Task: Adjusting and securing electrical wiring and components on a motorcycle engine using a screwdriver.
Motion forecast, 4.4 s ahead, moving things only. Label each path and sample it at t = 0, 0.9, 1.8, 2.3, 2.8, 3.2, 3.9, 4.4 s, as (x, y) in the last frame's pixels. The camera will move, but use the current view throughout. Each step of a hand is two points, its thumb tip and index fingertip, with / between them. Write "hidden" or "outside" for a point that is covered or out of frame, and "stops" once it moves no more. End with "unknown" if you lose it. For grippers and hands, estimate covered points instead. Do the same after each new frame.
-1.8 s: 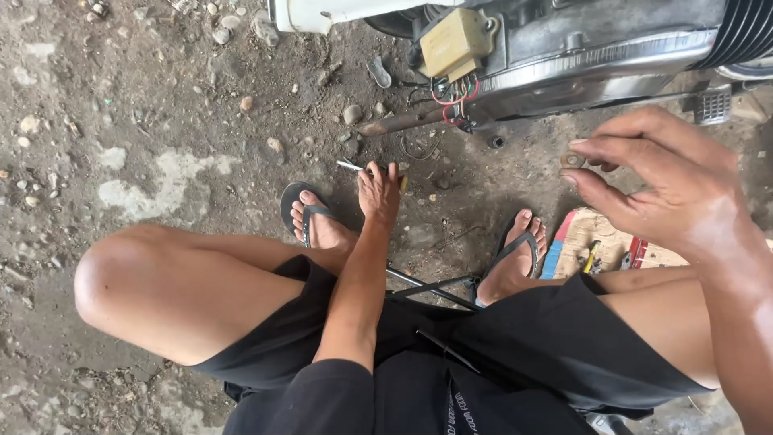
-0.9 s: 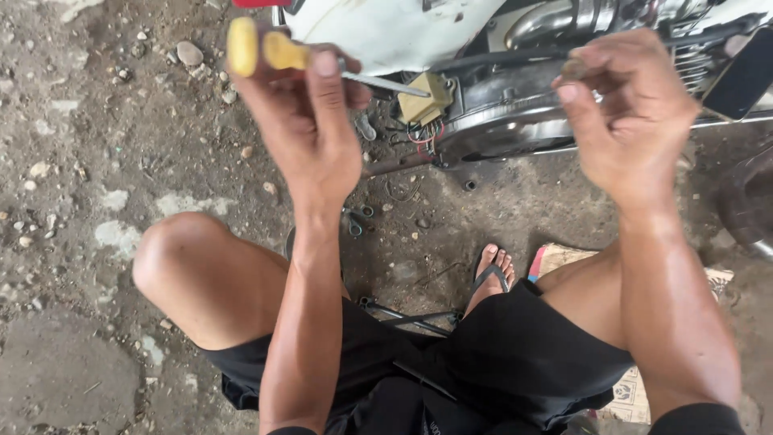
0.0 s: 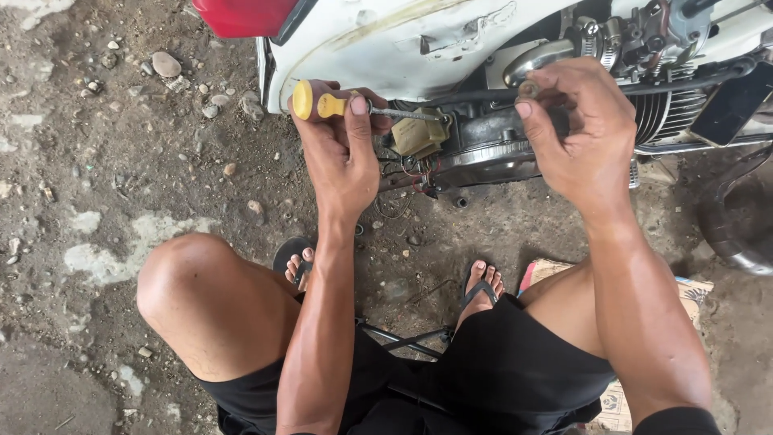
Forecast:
yellow and maroon handled screwdriver: (360, 108) (348, 151) (305, 194) (343, 144) (357, 128) (364, 128) (367, 121) (357, 122)
small round metal spacer: (528, 89) (457, 139) (450, 228) (500, 166) (510, 138) (513, 135) (523, 125) (514, 86)
left hand: (358, 105)/(343, 97) (329, 149)/(322, 145) (279, 181)/(274, 160) (342, 143)/(291, 119) (349, 127)/(311, 107) (359, 127)/(327, 103) (367, 134)/(343, 109) (361, 139)/(345, 108)
right hand: (522, 100)/(535, 79) (454, 159)/(463, 130) (457, 237)/(446, 223) (494, 174)/(500, 154) (506, 144)/(513, 125) (508, 141)/(515, 123) (521, 133)/(527, 115) (512, 91)/(522, 73)

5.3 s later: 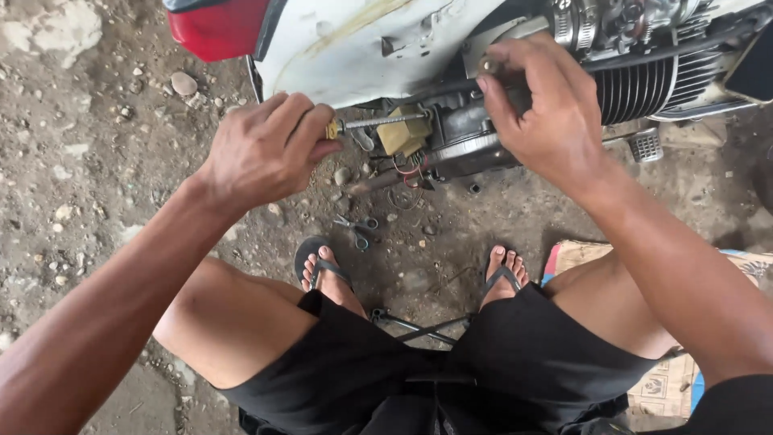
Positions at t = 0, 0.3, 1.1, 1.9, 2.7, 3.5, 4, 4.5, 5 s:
small round metal spacer: (488, 66) (490, 64) (485, 74) (465, 87) (464, 87) (462, 89) (461, 91) (461, 92) (456, 97)
left hand: (345, 135)/(325, 119) (337, 112)/(326, 127) (334, 152)/(313, 114) (338, 139)/(319, 129) (343, 128)/(320, 119) (337, 134)/(320, 123) (326, 134)/(320, 127) (333, 129)/(315, 108) (329, 104)/(312, 100)
right hand: (485, 74)/(494, 51) (485, 73)/(497, 50) (482, 79)/(492, 62) (465, 93)/(485, 92) (459, 92)/(482, 88) (460, 92)/(465, 78) (461, 93)/(464, 78) (462, 95)/(464, 82) (456, 102)/(458, 89)

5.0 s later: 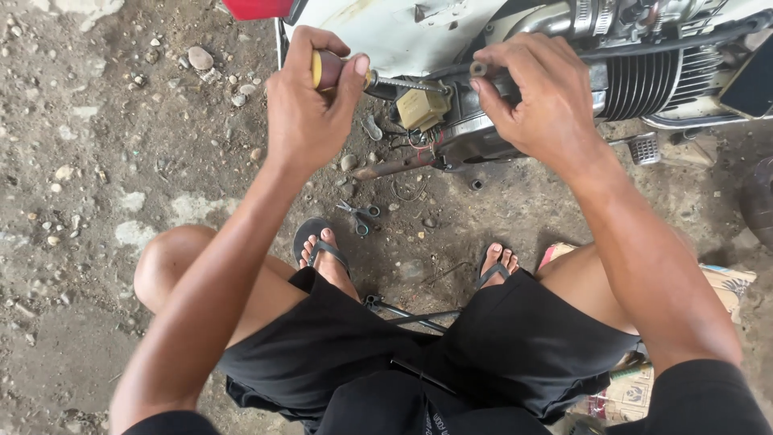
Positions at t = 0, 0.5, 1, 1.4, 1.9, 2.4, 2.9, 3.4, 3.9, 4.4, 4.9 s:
yellow and maroon handled screwdriver: (367, 79) (372, 83) (371, 82) (371, 87) (366, 90) (363, 96) (368, 96) (346, 103) (350, 91) (350, 95) (351, 76)
small round metal spacer: (478, 69) (475, 68) (472, 68) (468, 73) (468, 72) (464, 76) (419, 45) (336, 50) (348, 40) (348, 38) (415, 28)
left hand: (360, 60)/(345, 56) (392, 81)/(313, 43) (397, 80)/(315, 60) (402, 87)/(397, 77) (402, 93)/(404, 87) (409, 96)/(417, 85) (420, 90)/(420, 95) (396, 109)/(394, 129) (408, 117)/(400, 122) (422, 117)/(411, 107) (436, 113)/(425, 86)
right hand: (478, 75)/(481, 61) (471, 81)/(476, 59) (469, 83)/(474, 56) (465, 87)/(472, 59) (466, 85)/(473, 62) (460, 89)/(465, 63) (425, 66)/(420, 40) (334, 66)/(339, 43) (343, 58)/(348, 40) (342, 51)/(346, 44) (343, 24)/(342, 16)

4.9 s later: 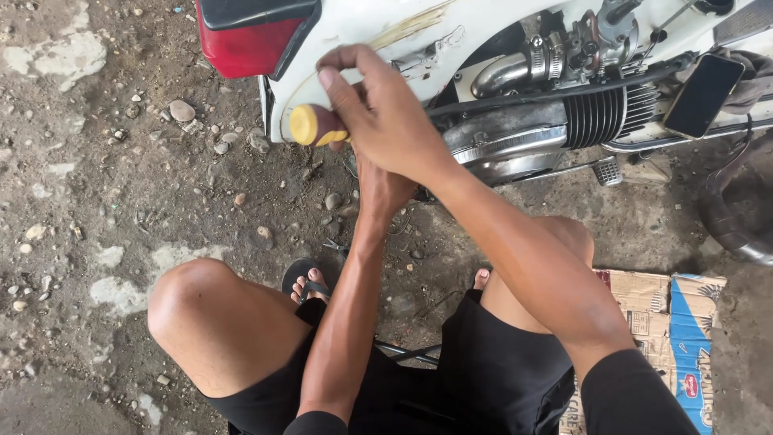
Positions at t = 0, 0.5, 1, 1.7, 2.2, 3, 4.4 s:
yellow and maroon handled screwdriver: (333, 126) (535, 98) (541, 116) (513, 145) (500, 157) (495, 165) (440, 193)
small round metal spacer: (389, 81) (460, 69) (544, 54) (498, 93) (481, 111) (476, 120) (422, 155)
beige ignition module with wires: hidden (404, 142) (404, 146) (396, 152) (383, 162) (383, 164) (393, 161)
left hand: (414, 152)/(401, 128) (421, 144)/(417, 131) (419, 141)/(413, 130) (409, 143)/(399, 132) (397, 151)/(393, 145) (395, 159)/(393, 150) (386, 162)/(390, 156)
right hand: (324, 81)/(322, 74) (551, 29)/(538, 48) (548, 63)/(547, 53) (493, 107)/(498, 87) (478, 125)/(486, 101) (477, 136)/(480, 107) (429, 165)/(430, 148)

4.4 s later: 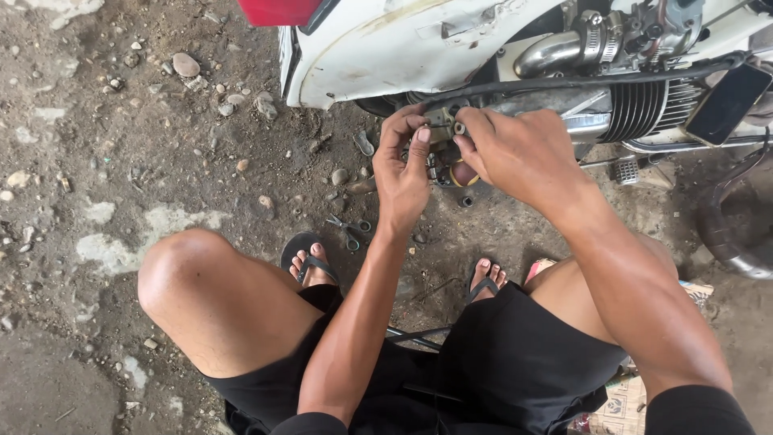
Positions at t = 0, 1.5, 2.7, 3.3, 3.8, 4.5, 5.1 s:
yellow and maroon handled screwdriver: (473, 170) (463, 161) (462, 175) (456, 176) (457, 176) (456, 177) (534, 156)
beige ignition module with wires: (432, 130) (426, 145) (429, 133) (428, 136) (434, 135) (431, 128) (436, 123)
left hand: (422, 132)/(426, 126) (442, 139)/(439, 115) (426, 131)/(421, 130) (427, 138)/(419, 134) (427, 141)/(419, 133) (439, 131)/(426, 124) (445, 130)/(435, 117)
right hand: (466, 139)/(468, 122) (452, 131)/(453, 110) (458, 146)/(459, 124) (457, 137)/(463, 134) (456, 131)/(464, 128) (462, 136)/(460, 125) (534, 114)/(516, 96)

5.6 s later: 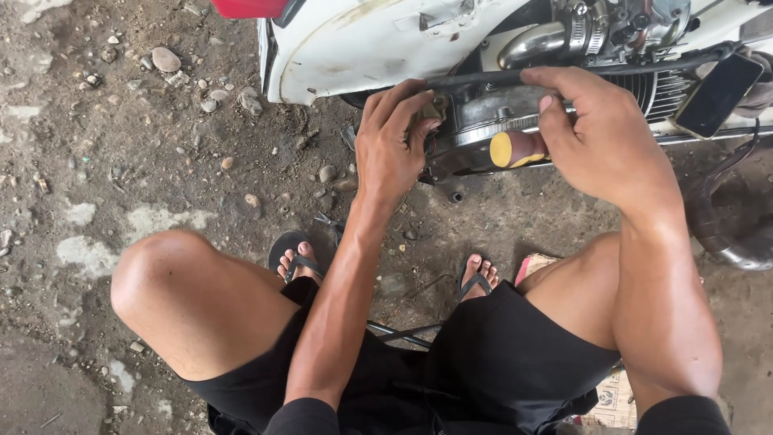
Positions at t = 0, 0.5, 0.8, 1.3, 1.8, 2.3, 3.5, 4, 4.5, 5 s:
yellow and maroon handled screwdriver: (537, 145) (551, 115) (556, 108) (578, 73) (642, 57) (639, 68) (374, 34) (367, 51) (366, 61) (361, 78)
beige ignition module with wires: (425, 117) (427, 118) (425, 115) (424, 108) (425, 101) (428, 95) (423, 106) (428, 110) (427, 111) hidden
left hand: (431, 116)/(431, 93) (456, 133)/(427, 96) (435, 127)/(430, 101) (426, 119)/(433, 91) (429, 116)/(438, 91) (422, 114)/(440, 87) (433, 117)/(431, 97) (434, 121)/(427, 97) (433, 120)/(423, 106) (431, 125)/(420, 117)
right hand: (545, 100)/(526, 73) (558, 77)/(540, 62) (569, 71)/(548, 57) (596, 69)/(576, 66) (632, 67)/(634, 43) (633, 84)/(638, 53) (386, 52)/(352, 19) (382, 64)/(343, 33) (382, 75)/(341, 44) (373, 96)/(354, 74)

